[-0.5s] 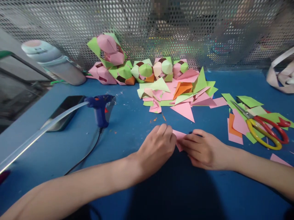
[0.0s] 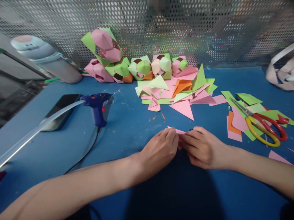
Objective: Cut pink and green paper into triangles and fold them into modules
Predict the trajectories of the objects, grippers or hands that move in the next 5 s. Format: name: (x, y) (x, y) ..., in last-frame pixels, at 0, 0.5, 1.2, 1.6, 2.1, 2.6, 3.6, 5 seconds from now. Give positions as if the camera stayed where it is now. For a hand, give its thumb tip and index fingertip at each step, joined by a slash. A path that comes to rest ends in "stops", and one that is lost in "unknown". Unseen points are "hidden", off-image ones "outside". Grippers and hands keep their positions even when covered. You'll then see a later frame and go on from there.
pink folded paper square: (179, 133) (175, 130) (187, 138) (185, 137) (182, 138) (184, 134) (189, 134) (183, 138)
left hand: (172, 141)/(174, 141) (176, 144)/(183, 136) (175, 143)/(182, 138) (175, 145)/(183, 134) (174, 137)/(175, 127) (181, 136)/(186, 129) (183, 137)/(185, 139) (171, 126)/(177, 130)
right hand: (187, 152)/(180, 146) (188, 152)/(182, 146) (194, 158)/(201, 146) (189, 156)/(189, 142) (190, 148)/(191, 143) (192, 136)/(192, 139) (190, 138)/(189, 126) (193, 135)/(184, 137)

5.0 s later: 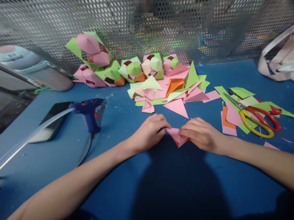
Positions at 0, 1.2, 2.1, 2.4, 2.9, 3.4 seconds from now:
pink folded paper square: (178, 137) (180, 136) (184, 136) (177, 134) (177, 130) (177, 127)
left hand: (165, 127)/(171, 130) (165, 135)/(168, 137) (178, 150)/(189, 141) (176, 139)/(183, 130) (171, 125)/(174, 115) (174, 124)/(172, 117)
right hand: (188, 134)/(179, 136) (198, 131)/(197, 138) (186, 121)/(182, 114) (191, 116)/(187, 110) (183, 132)/(182, 113) (186, 125)/(183, 111)

